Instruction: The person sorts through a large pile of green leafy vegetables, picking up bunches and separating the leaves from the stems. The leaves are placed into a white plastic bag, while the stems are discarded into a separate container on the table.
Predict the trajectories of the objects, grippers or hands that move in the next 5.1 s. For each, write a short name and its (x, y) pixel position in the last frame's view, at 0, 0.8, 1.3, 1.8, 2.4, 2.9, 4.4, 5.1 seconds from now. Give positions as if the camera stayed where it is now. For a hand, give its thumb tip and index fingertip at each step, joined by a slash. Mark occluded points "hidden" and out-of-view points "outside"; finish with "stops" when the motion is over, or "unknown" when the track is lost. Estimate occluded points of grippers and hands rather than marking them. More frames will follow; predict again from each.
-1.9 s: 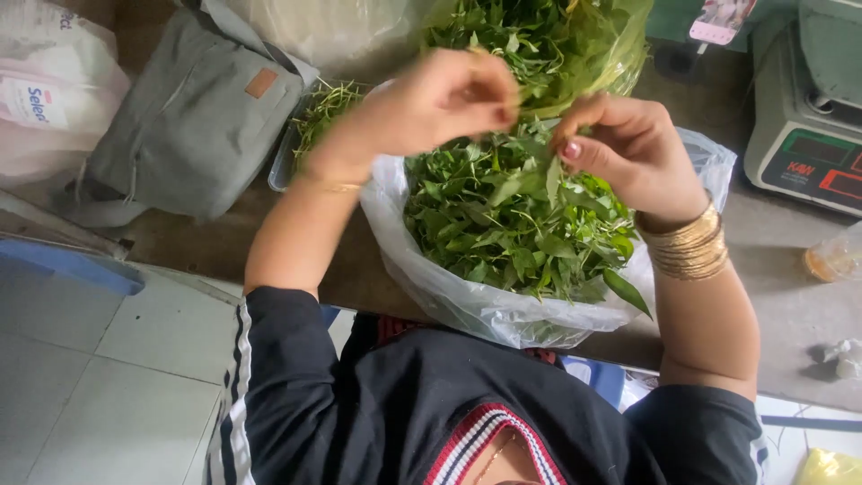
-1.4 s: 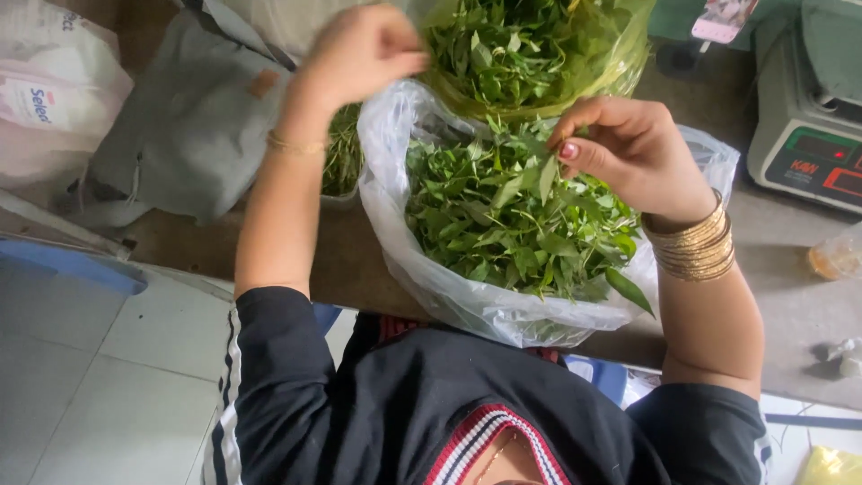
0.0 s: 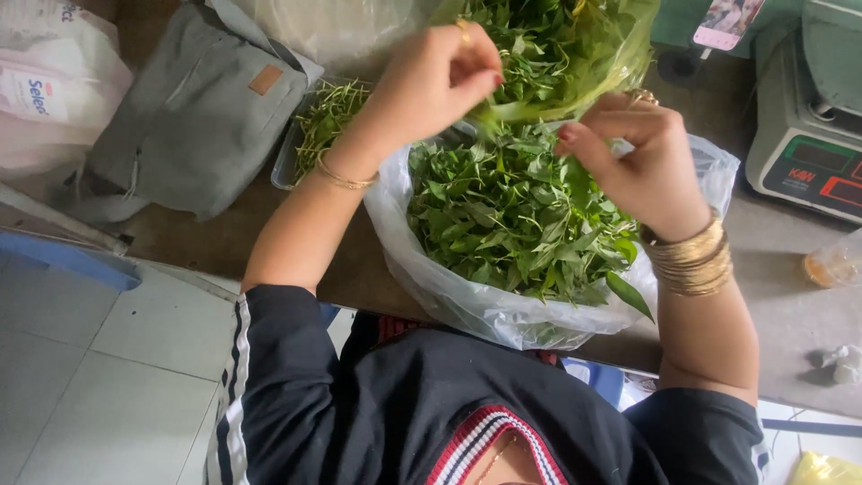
leafy green sprig: (490, 108) (582, 152) hidden hidden hidden hidden hidden hidden
leafy green sprig: hidden hidden hidden (511, 57) (539, 125) (544, 102) hidden hidden
left hand: (493, 73)/(496, 79) (477, 85)/(482, 91) (368, 62)/(348, 62) (511, 58)/(502, 57) (524, 119)/(522, 120) (525, 109)/(521, 114) (357, 47)/(346, 53) (493, 65)/(490, 72)
right hand: (564, 126)/(563, 151) (593, 123)/(580, 137) (537, 209)/(522, 211) (587, 167)/(571, 155) (559, 120)/(557, 104) (566, 116)/(568, 75) (502, 218)/(481, 183) (498, 233)/(478, 190)

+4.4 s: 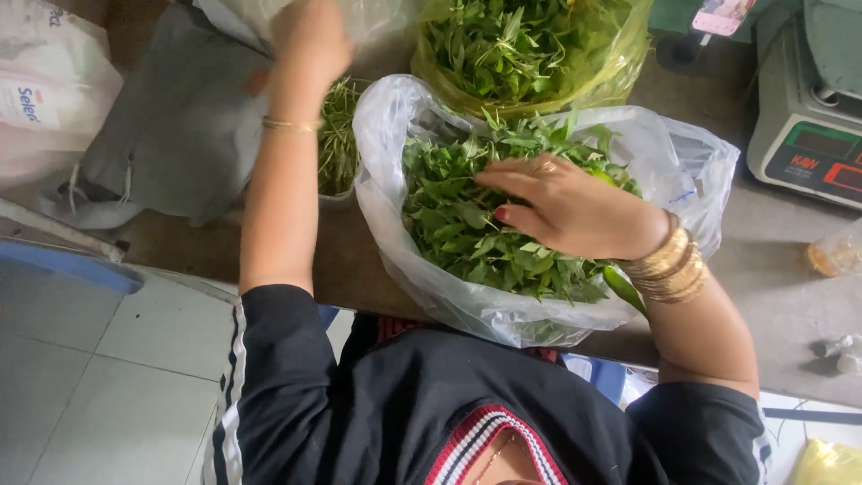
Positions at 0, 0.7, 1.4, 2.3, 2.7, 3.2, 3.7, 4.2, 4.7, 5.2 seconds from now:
leafy green sprig: hidden (501, 57) (517, 23) (535, 121) (555, 128) hidden hidden hidden hidden hidden
left hand: (350, 45)/(339, 52) (488, 59)/(486, 67) (481, 26)/(483, 27) (524, 87)/(524, 90) (549, 119)/(541, 116) (327, 46)/(336, 56) (442, 41)/(444, 56) (481, 24)/(504, 11) (498, 4)/(501, 9) (554, 5)/(547, 8)
right hand: (499, 216)/(478, 181) (496, 232)/(475, 188) (532, 153)/(526, 131) (553, 130)/(551, 131) (570, 115)/(568, 122) (510, 178)/(498, 171) (553, 159)/(540, 145) (588, 112)/(579, 112) (591, 112)/(582, 112) (586, 81)/(606, 39)

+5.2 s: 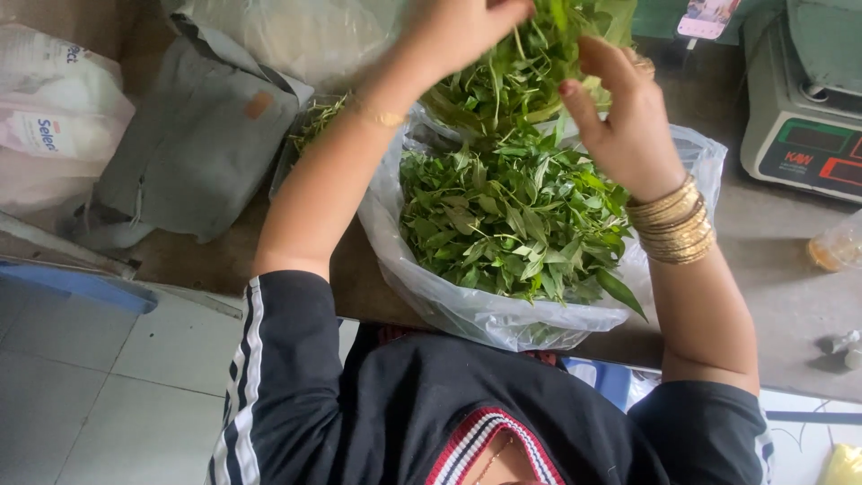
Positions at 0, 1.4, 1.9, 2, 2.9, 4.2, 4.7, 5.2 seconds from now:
bunch of leafy green sprigs: (541, 30) (499, 65) (507, 78) (518, 87) (510, 74) (502, 155) (513, 149) (522, 140)
left hand: (528, 17)/(522, 20) (483, 61)/(488, 57) (490, 73)/(494, 77) (512, 97)/(510, 96) (527, 101)/(528, 86) (508, 184)/(521, 143) (504, 136)/(507, 138) (517, 127)/(515, 128)
right hand: (561, 86)/(579, 46) (587, 77)/(580, 86) (527, 143)/(542, 86) (520, 125)/(540, 80) (539, 104)/(533, 78) (500, 181)/(508, 183) (510, 163)/(505, 155) (552, 127)/(540, 123)

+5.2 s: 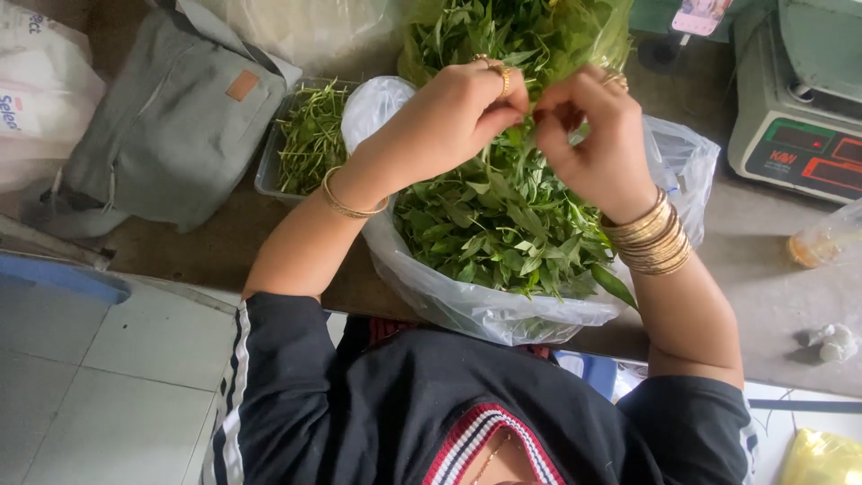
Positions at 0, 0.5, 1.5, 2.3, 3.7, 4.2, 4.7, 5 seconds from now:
bunch of leafy green sprigs: (524, 132) (486, 126) (480, 84) hidden hidden hidden hidden hidden
bunch of leafy green sprigs: hidden hidden hidden hidden (525, 42) (546, 60) (555, 57) (524, 40)
left hand: (520, 119)/(518, 119) (495, 81)/(501, 88) (484, 31)/(495, 34) (391, 18)/(371, 46) (497, 50)/(501, 60) (529, 70)/(511, 85) (529, 82)/(533, 89) (488, 51)/(498, 57)
right hand: (555, 120)/(543, 115) (581, 129)/(559, 118) (600, 91)/(585, 103) (552, 126)/(540, 134) (542, 101)/(534, 84) (539, 117)/(532, 138) (521, 123)/(523, 138) (521, 130)/(519, 131)

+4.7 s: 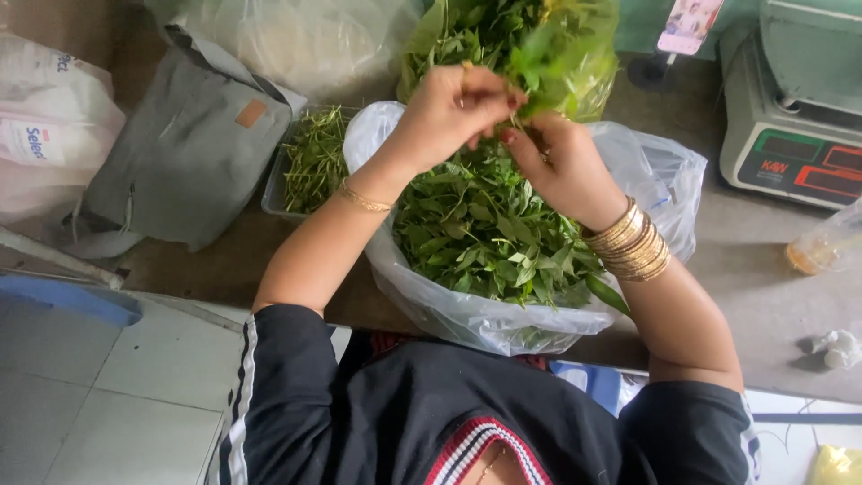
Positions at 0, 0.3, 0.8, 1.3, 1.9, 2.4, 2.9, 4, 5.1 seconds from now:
bunch of leafy green sprigs: (536, 78) (505, 64) (465, 51) (513, 71) (527, 91) (506, 119) (516, 156) hidden hidden
left hand: (512, 102)/(516, 109) (473, 75)/(482, 80) (445, 45)/(450, 55) (496, 75)/(503, 83) (504, 96)/(500, 89) (494, 113)/(503, 107) (510, 140)/(514, 121) (431, 82)/(429, 92) (452, 87)/(465, 78)
right hand: (508, 140)/(511, 154) (507, 147)/(506, 148) (490, 189)/(489, 195) (479, 187)/(479, 191) (479, 178)/(486, 166) (508, 129)/(508, 128) (565, 111)/(552, 119) (498, 150)/(488, 133) (503, 159)/(501, 147)

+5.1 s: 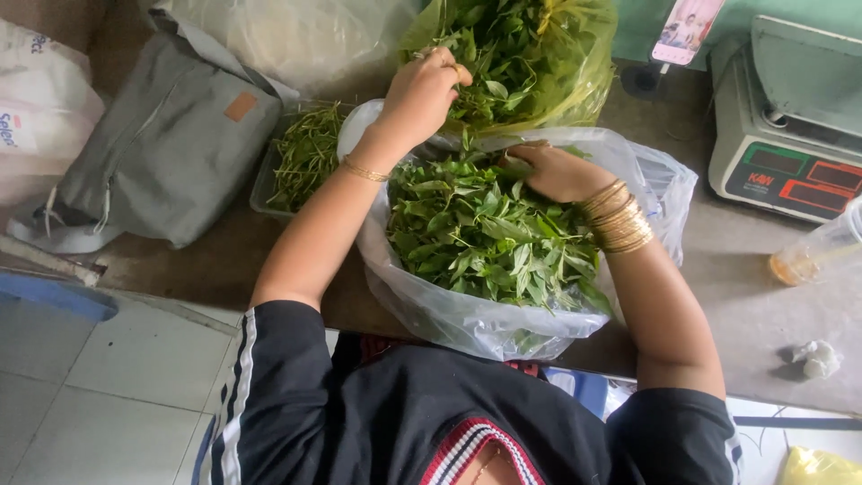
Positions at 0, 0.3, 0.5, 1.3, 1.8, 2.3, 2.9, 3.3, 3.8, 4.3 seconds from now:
bunch of leafy green sprigs: (474, 86) (474, 89) (476, 101) (504, 108) (507, 108) (501, 126) (507, 140) (455, 151) (470, 141) (494, 103)
left hand: (450, 90)/(465, 82) (457, 92)/(457, 98) (465, 105)/(463, 97) (494, 115)/(504, 90) (497, 95)/(502, 71) (510, 120)/(495, 129) (503, 136)/(495, 157) (474, 116)/(463, 138) (489, 109)/(490, 121) (494, 115)/(493, 122)
right hand: (502, 165)/(499, 153) (532, 160)/(511, 152) (541, 142)/(520, 138) (535, 107)/(531, 101) (546, 97)/(543, 92) (509, 134)/(527, 75) (533, 123)/(532, 128) (620, 86)/(612, 92) (495, 165)/(494, 160) (510, 132)/(505, 120)

